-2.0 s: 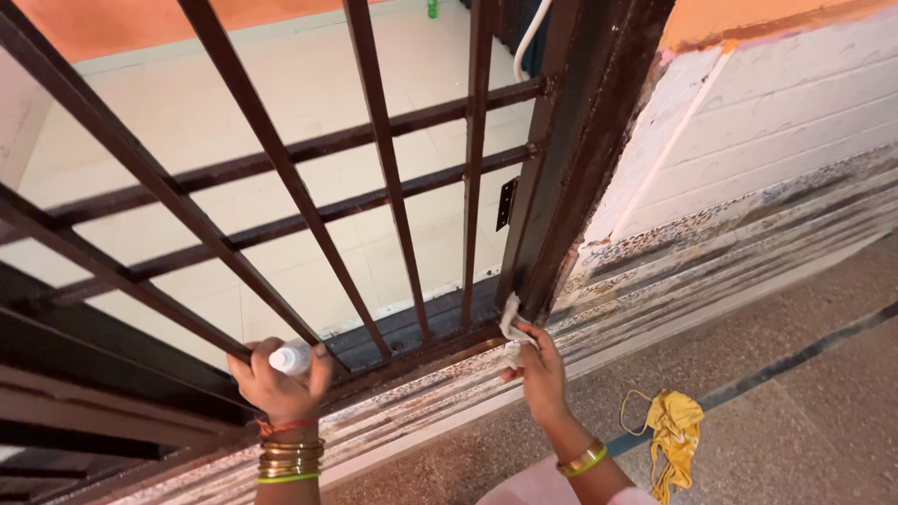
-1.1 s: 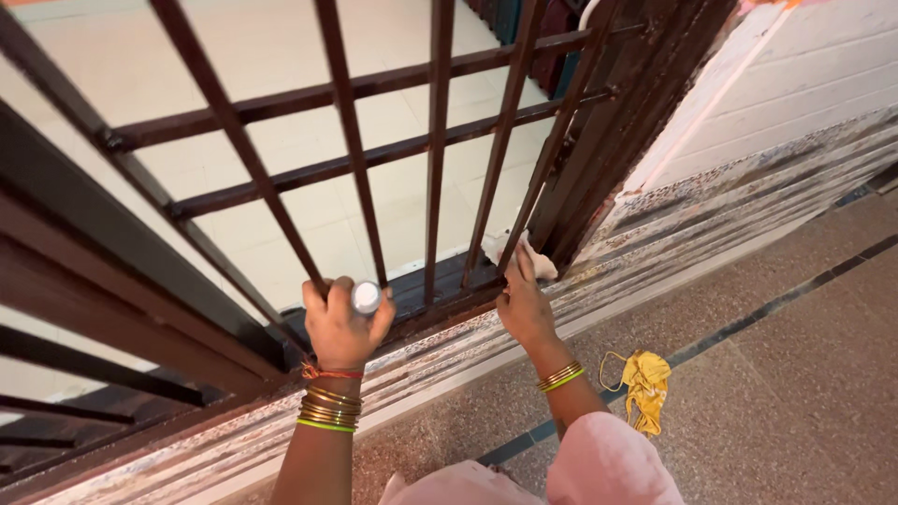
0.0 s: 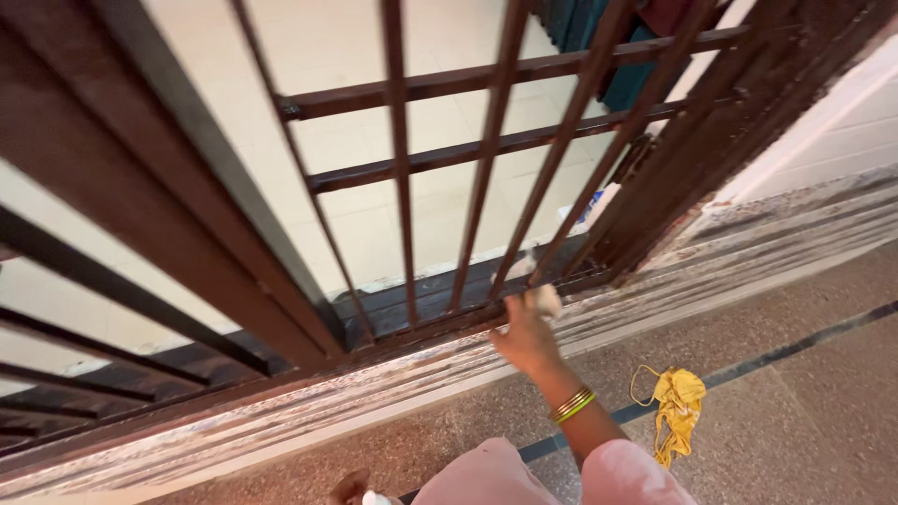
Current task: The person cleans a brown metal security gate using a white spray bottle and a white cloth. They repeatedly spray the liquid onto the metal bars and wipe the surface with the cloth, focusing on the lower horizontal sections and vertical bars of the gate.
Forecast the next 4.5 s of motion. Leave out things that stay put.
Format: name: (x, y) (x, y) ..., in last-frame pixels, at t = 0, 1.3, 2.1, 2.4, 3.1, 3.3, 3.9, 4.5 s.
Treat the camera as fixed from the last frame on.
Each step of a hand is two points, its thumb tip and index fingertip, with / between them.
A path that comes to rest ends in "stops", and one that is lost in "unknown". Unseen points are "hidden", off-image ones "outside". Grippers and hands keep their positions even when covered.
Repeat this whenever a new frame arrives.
small white spray bottle: (375, 499) (423, 454) (427, 452) (415, 463) (375, 478) (378, 477) (367, 482) (367, 483)
white wiping cloth: (542, 297) (477, 297) (469, 302) (463, 326) (424, 313) (425, 314) (407, 255) (430, 296)
left hand: (389, 484)/(371, 464) (445, 468)/(426, 432) (449, 469)/(436, 431) (438, 476)/(421, 442) (398, 490)/(382, 453) (402, 490)/(387, 453) (396, 490)/(372, 462) (396, 492)/(374, 466)
right hand: (489, 334)/(507, 295) (450, 329)/(453, 296) (455, 335)/(447, 303) (457, 354)/(450, 330) (417, 355)/(420, 310) (418, 353)/(421, 314) (399, 272)/(397, 234) (421, 312)/(417, 303)

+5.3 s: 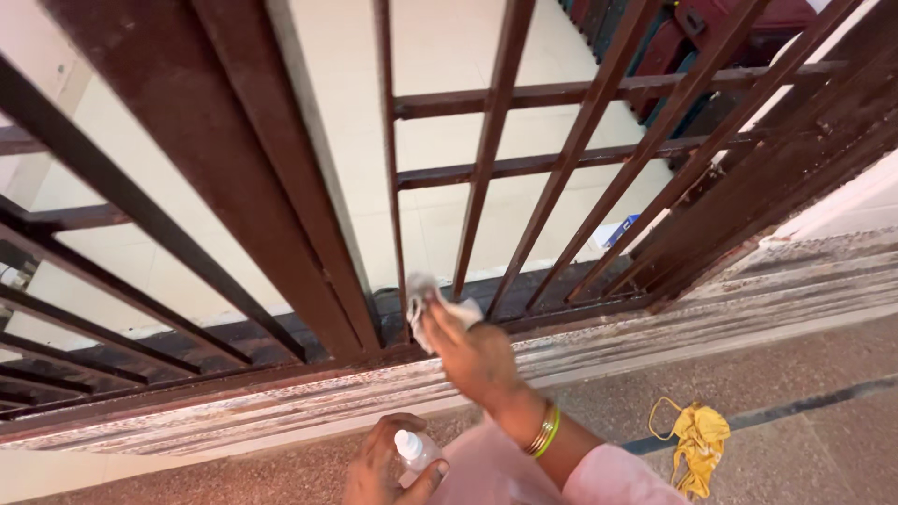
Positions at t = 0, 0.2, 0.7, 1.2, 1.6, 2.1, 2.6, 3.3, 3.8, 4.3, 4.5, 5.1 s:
small white spray bottle: (415, 450) (415, 437) (420, 335) (393, 301) (415, 304) (429, 304) (423, 309) (431, 302) (446, 301) (457, 296) (462, 295) (467, 295)
white wiping cloth: (435, 306) (428, 317) (478, 331) (678, 258) (603, 291) (592, 275) (643, 309) (611, 280) (624, 315) (591, 301) (592, 303) (377, 309)
left hand: (441, 462)/(419, 430) (441, 442)/(417, 413) (445, 344)/(415, 321) (426, 299)/(379, 283) (445, 295)/(405, 288) (455, 294)/(421, 287) (449, 298)/(413, 291) (455, 291)/(420, 286) (465, 293)/(432, 287) (474, 291)/(439, 276) stops
right hand: (441, 327)/(429, 310) (438, 353)/(421, 328) (499, 345)/(483, 333) (704, 295)/(712, 265) (593, 324)/(593, 290) (585, 308)/(576, 276) (662, 329)/(663, 301) (597, 317)/(604, 268) (598, 336)/(619, 298) (560, 312)/(575, 298) (545, 319)/(566, 293) (383, 374)/(385, 354)

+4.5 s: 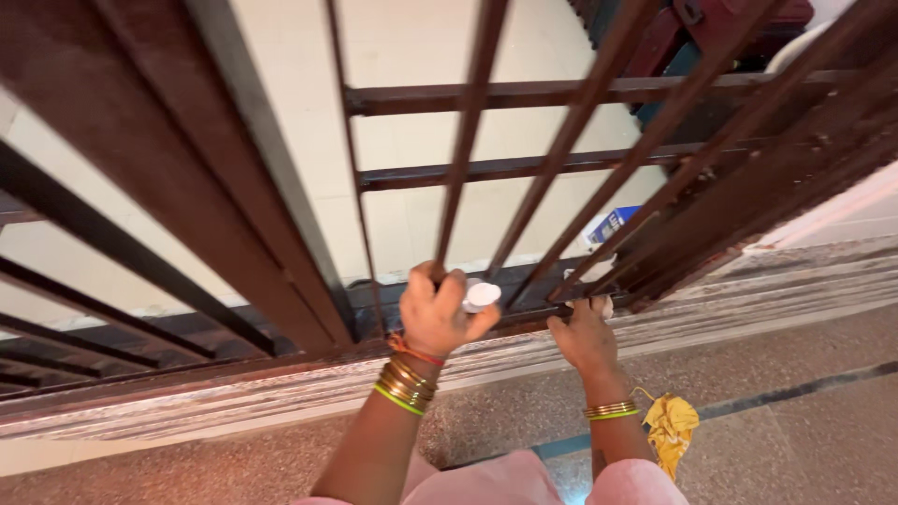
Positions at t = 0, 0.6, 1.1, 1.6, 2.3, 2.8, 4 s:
small white spray bottle: (478, 296) (484, 296) (497, 287) (503, 281) (513, 289) (465, 295) (402, 309)
white wiping cloth: (595, 304) (386, 303) (610, 296) (534, 298) (412, 301) (590, 312) (578, 325)
left hand: (496, 298)/(461, 274) (491, 299)/(463, 279) (502, 292)/(475, 271) (509, 287)/(479, 264) (518, 297)/(493, 273) (477, 298)/(447, 276) (423, 301)/(387, 290)
right hand: (549, 317)/(571, 294) (390, 367)/(393, 348) (577, 319)/(599, 293) (461, 325)/(468, 298) (444, 351)/(437, 332) (590, 332)/(581, 300) (565, 320)/(580, 320)

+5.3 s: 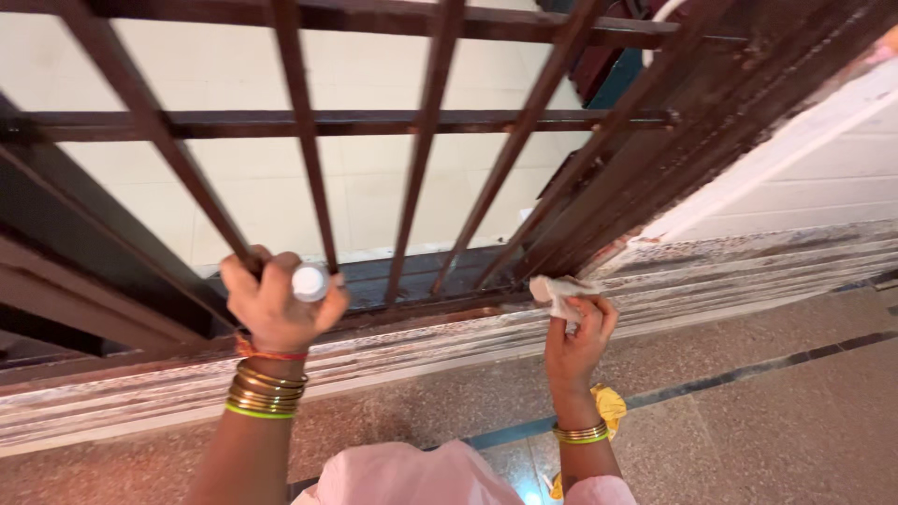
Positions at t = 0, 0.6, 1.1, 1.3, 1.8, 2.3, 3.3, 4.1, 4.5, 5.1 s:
small white spray bottle: (310, 283) (302, 287) (305, 285) (309, 282) (297, 281) (296, 283) (397, 272) (431, 293) (282, 392) (262, 443)
white wiping cloth: (560, 295) (527, 311) (524, 299) (525, 303) (559, 281) (526, 295) (519, 303) (427, 325) (379, 336) (380, 312)
left hand: (337, 269)/(292, 262) (333, 272)/(287, 261) (337, 273)/(289, 263) (337, 274)/(294, 262) (325, 271)/(284, 262) (326, 271)/(283, 262) (417, 266)/(383, 254) (445, 303)/(415, 280) (304, 398)/(277, 381) (285, 452)/(262, 427)
right hand: (557, 308)/(572, 298) (508, 338)/(522, 300) (508, 318)/(513, 292) (516, 313)/(517, 292) (528, 295)/(560, 274) (493, 324)/(514, 273) (522, 321)/(511, 302) (371, 342)/(383, 303) (380, 350)/(383, 325) (345, 366)/(367, 307)

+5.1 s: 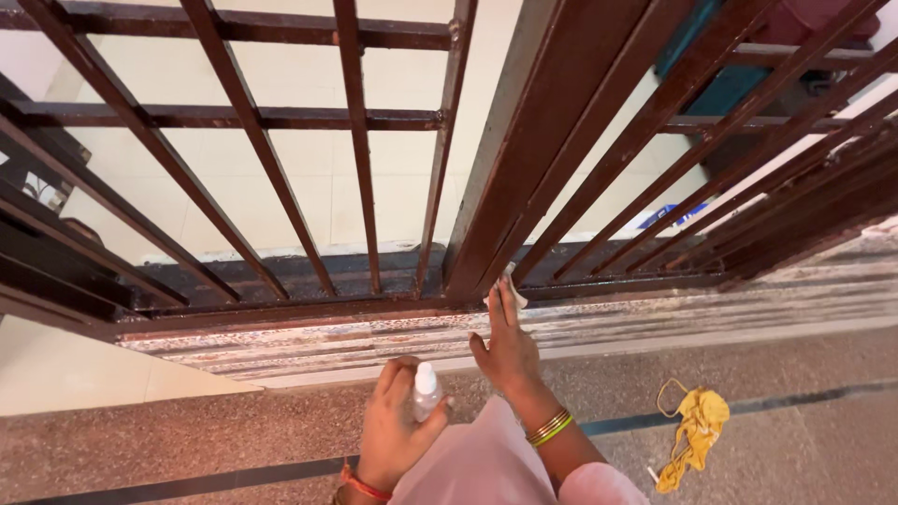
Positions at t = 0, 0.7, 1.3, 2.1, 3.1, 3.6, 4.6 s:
small white spray bottle: (427, 390) (436, 416) (421, 413) (261, 421) (258, 299) (285, 278) (291, 277)
white wiping cloth: (508, 289) (498, 267) (511, 305) (421, 319) (579, 299) (482, 314) (571, 302)
left hand: (447, 400)/(426, 377) (458, 421)/(435, 409) (443, 423)/(418, 404) (285, 434)/(267, 404) (288, 293)/(250, 280) (316, 271)/(276, 265) (320, 271)/(280, 261)
right hand: (474, 337)/(496, 284) (487, 295)/(491, 268) (527, 317)/(535, 302) (405, 327)/(417, 318) (572, 304)/(588, 303) (463, 325)/(479, 319) (565, 313)/(581, 315)

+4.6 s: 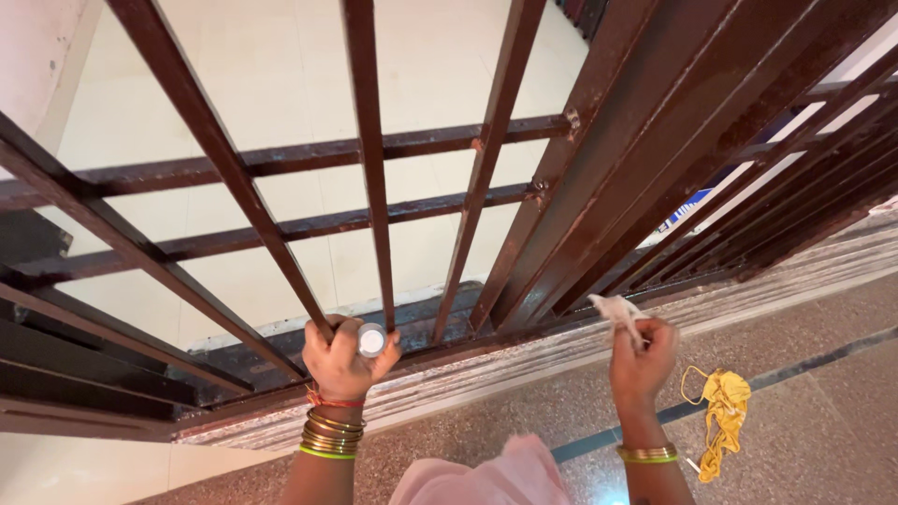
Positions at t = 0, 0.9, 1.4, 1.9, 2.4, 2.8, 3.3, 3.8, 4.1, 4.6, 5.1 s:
white wiping cloth: (619, 314) (527, 348) (596, 246) (560, 220) (529, 264) (602, 136) (476, 306) (471, 303) (485, 330) (424, 343) (442, 317)
right hand: (616, 325)/(632, 325) (523, 341)/(531, 342) (589, 250)/(601, 251) (524, 245)/(540, 232) (500, 280)/(514, 276) (555, 177)/(570, 162) (486, 349)/(478, 315) (478, 345)/(476, 331) (485, 353)/(477, 339) (416, 380)/(414, 352) (413, 382)/(434, 335)

